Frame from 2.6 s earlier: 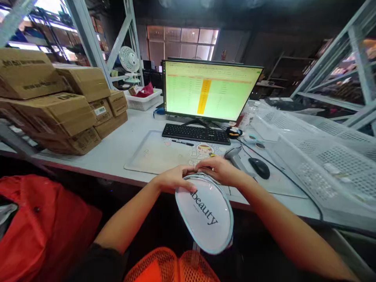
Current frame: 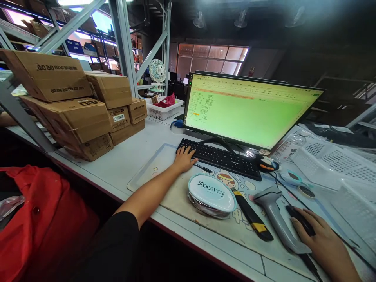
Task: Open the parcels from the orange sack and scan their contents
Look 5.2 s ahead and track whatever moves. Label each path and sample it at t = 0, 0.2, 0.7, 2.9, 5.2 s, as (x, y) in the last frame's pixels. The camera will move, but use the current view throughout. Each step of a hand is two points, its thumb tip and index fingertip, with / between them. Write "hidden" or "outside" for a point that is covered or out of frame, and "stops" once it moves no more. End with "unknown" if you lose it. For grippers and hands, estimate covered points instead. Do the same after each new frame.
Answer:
black computer mouse: (301, 220) (301, 219) (301, 220) (302, 221) (306, 225)

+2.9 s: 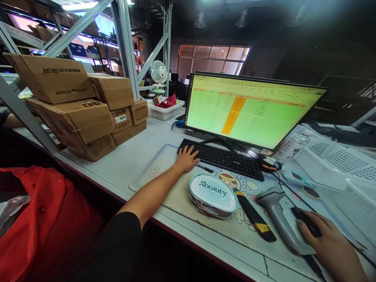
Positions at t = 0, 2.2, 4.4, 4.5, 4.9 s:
gray barcode scanner: (283, 219) (283, 219) (275, 210) (276, 212) (300, 186)
white and pink plastic mailer: hidden hidden (161, 189) (184, 196) (201, 199)
left hand: (199, 159)/(198, 151) (220, 187)/(216, 179) (130, 202)/(134, 191) (154, 204)/(159, 198) (173, 211)/(166, 212)

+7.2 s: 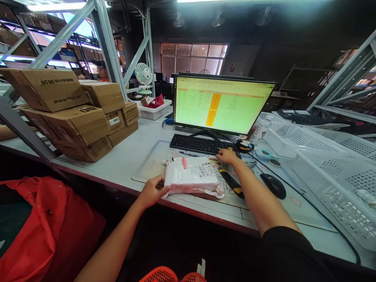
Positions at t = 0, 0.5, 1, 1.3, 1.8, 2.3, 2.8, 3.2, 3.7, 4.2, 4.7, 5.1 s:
black and yellow utility knife: (232, 183) (229, 182) (207, 175) (180, 180) (233, 188) (230, 189) (226, 192) (226, 192) (226, 192) (226, 192) (223, 186) (166, 166)
white and pink plastic mailer: (193, 175) (185, 180) (183, 179) (182, 179) (178, 179) (182, 180) (178, 181) (180, 178) (189, 170) (175, 180) stops
left hand: (172, 186)/(166, 188) (164, 171)/(165, 173) (159, 148)/(161, 158) (157, 148)/(160, 159) (159, 157)/(157, 162) (187, 177)/(187, 177) (189, 179)/(180, 186) (187, 181)/(180, 187) (177, 203)/(166, 213) (168, 184)/(172, 182) (171, 174)/(172, 165) (154, 161)/(158, 158)

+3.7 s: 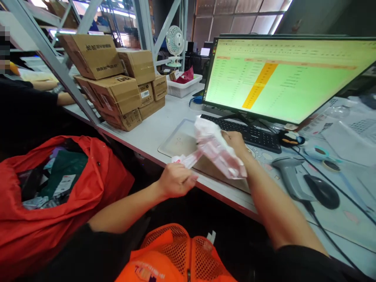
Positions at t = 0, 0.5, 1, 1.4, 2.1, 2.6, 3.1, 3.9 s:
black and yellow utility knife: (265, 179) (265, 179) (255, 173) (201, 140) (268, 172) (268, 177) (269, 181) (269, 181)
white and pink plastic mailer: (216, 150) (199, 157) (202, 156) (199, 157) (203, 157) (204, 158) (198, 159) (196, 155)
left hand: (203, 178)/(189, 185) (194, 160)/(197, 159) (196, 151)/(198, 143) (179, 136)/(183, 134) (195, 151)/(200, 149) (202, 150)/(199, 152) (203, 149)/(197, 155) (179, 163)/(180, 172)
right hand: (214, 127)/(218, 140) (200, 139)/(203, 140) (255, 174)/(258, 167) (213, 143)/(206, 140) (272, 175)/(263, 163) (232, 151)/(227, 142) (202, 149)/(199, 140) (200, 136)/(198, 139)

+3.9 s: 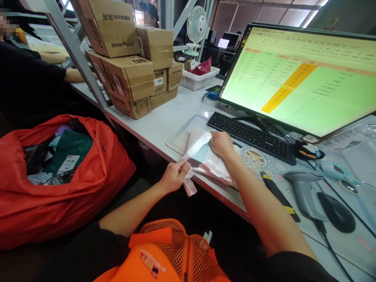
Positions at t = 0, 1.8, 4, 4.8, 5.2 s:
gray barcode scanner: (305, 193) (305, 193) hidden (293, 181) (309, 185)
small white and blue box marked 1396: (201, 154) (218, 149) (232, 149) stops
left hand: (189, 163)/(187, 173) (202, 161)/(193, 140) (220, 161)/(215, 143) (221, 163)/(215, 147) (221, 162)/(214, 148)
right hand: (212, 138)/(210, 140) (220, 129)/(220, 136) unknown

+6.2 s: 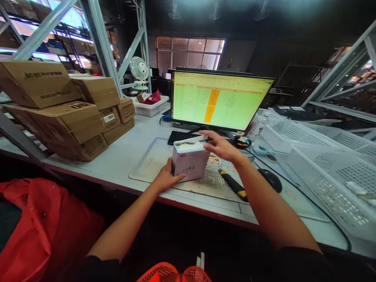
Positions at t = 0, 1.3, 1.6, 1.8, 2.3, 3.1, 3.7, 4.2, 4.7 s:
black computer mouse: (271, 180) (270, 181) (275, 175) (278, 172) (272, 176) stops
left hand: (185, 175)/(177, 161) (169, 164)/(173, 163) (161, 160)/(163, 157) (171, 168)/(174, 165) (172, 170)/(173, 172) (171, 170)/(170, 172) stops
right hand: (200, 146)/(199, 133) (274, 175)/(277, 172) (264, 175)/(273, 170) (268, 174)/(276, 169) (267, 174)/(270, 171) (269, 173)/(270, 168) (268, 175)/(268, 170) (270, 175)/(273, 171) (271, 176)/(271, 170)

